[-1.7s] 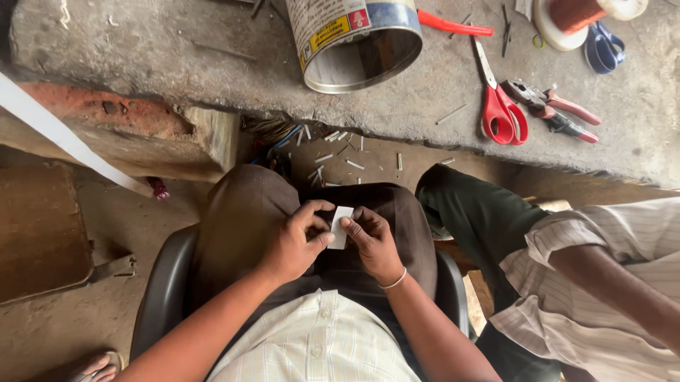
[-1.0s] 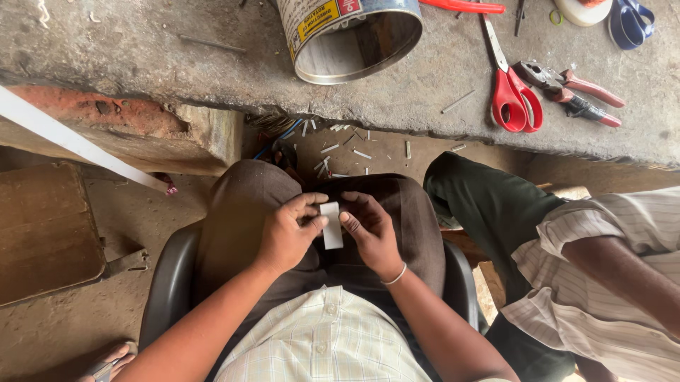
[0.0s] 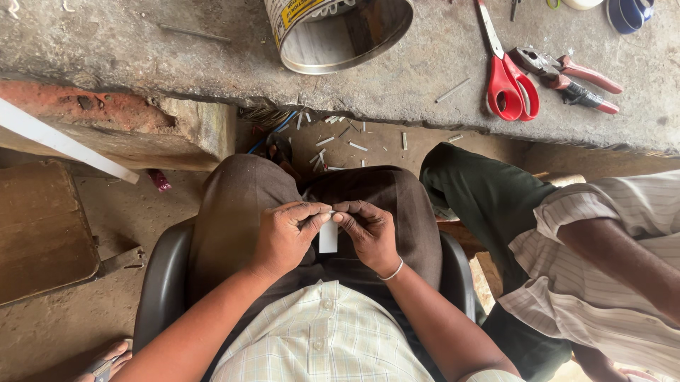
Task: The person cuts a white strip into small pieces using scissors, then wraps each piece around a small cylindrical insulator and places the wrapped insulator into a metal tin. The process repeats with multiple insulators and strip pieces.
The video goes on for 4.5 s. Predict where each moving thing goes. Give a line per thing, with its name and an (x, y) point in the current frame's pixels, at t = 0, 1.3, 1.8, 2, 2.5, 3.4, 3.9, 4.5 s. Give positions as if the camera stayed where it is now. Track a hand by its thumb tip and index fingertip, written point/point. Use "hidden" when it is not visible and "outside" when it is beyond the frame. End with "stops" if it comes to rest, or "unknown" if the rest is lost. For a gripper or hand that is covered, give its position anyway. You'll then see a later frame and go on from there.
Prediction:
left hand: (329, 213)/(328, 207) (328, 217)/(324, 214) (329, 214)/(335, 214) (331, 214)/(336, 213) (334, 219)/(336, 218) (336, 219)/(338, 217) (334, 212)/(336, 215) (323, 215)/(319, 208)

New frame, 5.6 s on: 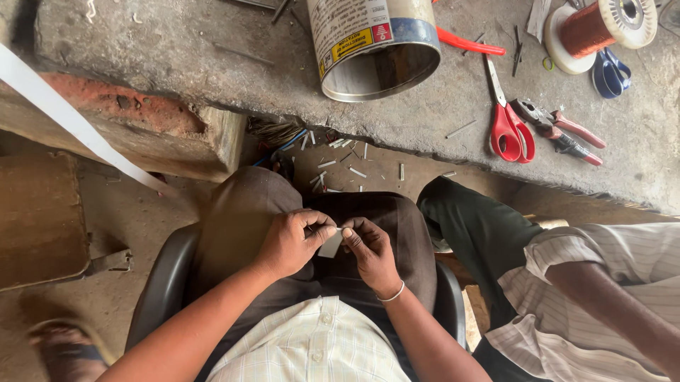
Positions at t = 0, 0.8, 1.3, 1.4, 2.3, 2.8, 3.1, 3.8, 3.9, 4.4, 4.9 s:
small white strip piece: (330, 243) (342, 235) (337, 234) (334, 234) (325, 252) (343, 264) (324, 245) (334, 244) (334, 247) (331, 241) (331, 232)
left hand: (335, 228)/(331, 226) (336, 237)/(331, 233) (334, 235)/(329, 233) (333, 234)/(328, 231) (334, 236)/(331, 233) (344, 253)/(340, 246) (327, 228)/(322, 226) (328, 241)/(324, 238) (319, 233)/(313, 228) (330, 220)/(328, 212) (317, 225)/(319, 218)
right hand: (345, 230)/(340, 230) (353, 224)/(351, 220) (340, 236)/(340, 233) (340, 236)/(339, 233) (335, 233)/(336, 230) (344, 222)/(341, 217) (336, 235)/(332, 232) (339, 249)/(342, 242) (343, 244)/(347, 241) (350, 245)/(348, 228) (337, 244)/(347, 220)

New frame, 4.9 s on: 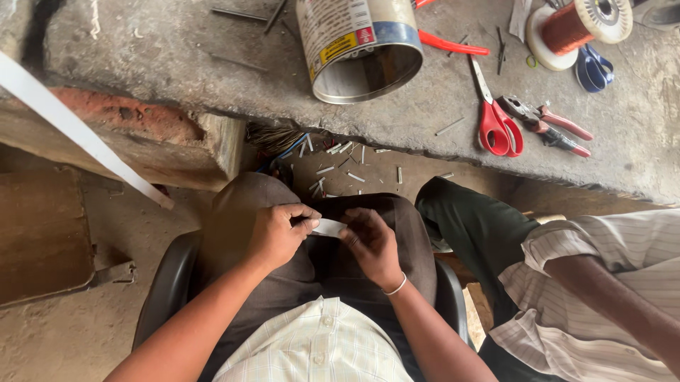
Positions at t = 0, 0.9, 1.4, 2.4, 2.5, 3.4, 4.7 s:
small white strip piece: (329, 228) (319, 185) (311, 151) hidden hidden hidden hidden
thin metal rod: hidden hidden (255, 204) hidden hidden (286, 249) (306, 249)
left hand: (316, 222)/(317, 215) (313, 232)/(311, 229) (267, 191)/(280, 187) (281, 225)/(279, 213) (281, 226)/(280, 214) (289, 239)/(291, 223) (299, 248)/(302, 231)
right hand: (335, 240)/(344, 216) (313, 258)/(311, 243) (313, 187)/(316, 157) (324, 81)/(320, 61) (328, 79)/(325, 66) (325, 71)/(332, 71) (339, 63)/(342, 56)

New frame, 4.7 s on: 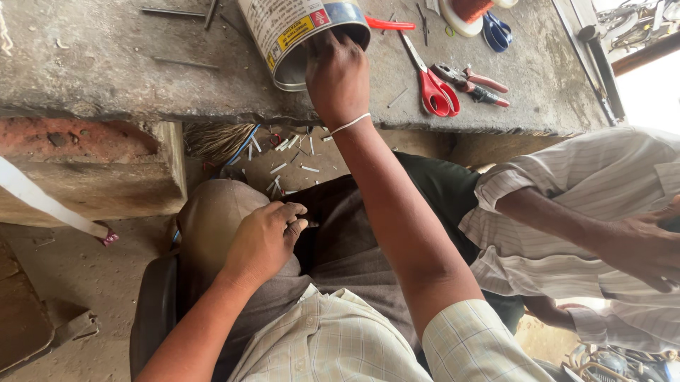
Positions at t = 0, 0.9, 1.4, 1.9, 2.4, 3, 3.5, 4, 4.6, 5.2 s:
left hand: (305, 225)/(303, 211) (303, 230)/(301, 217) (305, 225)/(302, 213) (318, 202)/(318, 194) (373, 117)/(367, 92) (345, 48)/(339, 23) (335, 41)/(330, 41) (355, 135)/(355, 118) (276, 186)/(273, 172) (271, 195)/(266, 178)
right hand: (310, 45)/(312, 38) (309, 41)/(316, 45) (338, 111)/(345, 111) (318, 177)/(319, 170) (331, 169)/(330, 164) (334, 172)/(332, 164) (332, 176)/(331, 169) (342, 160)/(338, 156) (398, 107)/(395, 92) (318, 45)/(325, 44)

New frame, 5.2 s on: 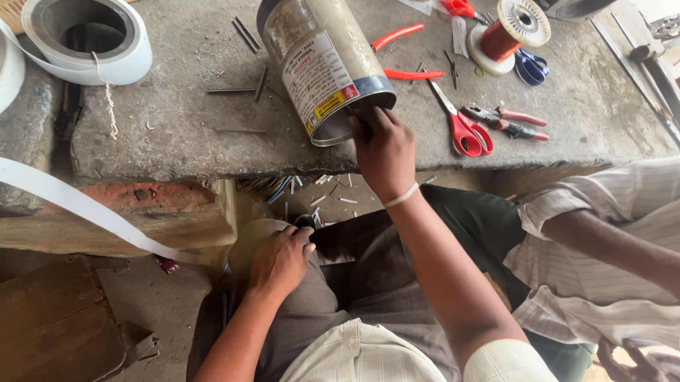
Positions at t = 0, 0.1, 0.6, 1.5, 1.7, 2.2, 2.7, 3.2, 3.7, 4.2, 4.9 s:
metal tin with label: (323, 64) (323, 64) (323, 64) (323, 64) (323, 64) (323, 64) (323, 64) (317, 63) (316, 78) (317, 79) (321, 74)
thin metal rod: hidden hidden hidden hidden hidden (353, 133) (376, 229) (385, 222) (386, 233) (376, 225) (376, 225)
left hand: (312, 246)/(308, 229) (311, 246)/(307, 229) (308, 249)/(303, 229) (309, 254)/(305, 232) (309, 253)/(305, 232) (318, 248)/(317, 234) (327, 78)/(312, 53) (351, 27)/(299, 5) (365, 63)/(307, 12) (295, 61)/(355, 51) (361, 126)/(326, 64)
right hand: (354, 118)/(359, 117) (346, 113)/(355, 116) (337, 117)/(341, 113) (340, 112)/(345, 115) (337, 111)/(344, 114) (362, 148)/(363, 148) (377, 229)/(375, 225) (385, 219)/(382, 217) (384, 228)/(381, 226) (379, 223)/(375, 219) (378, 226)/(375, 220)

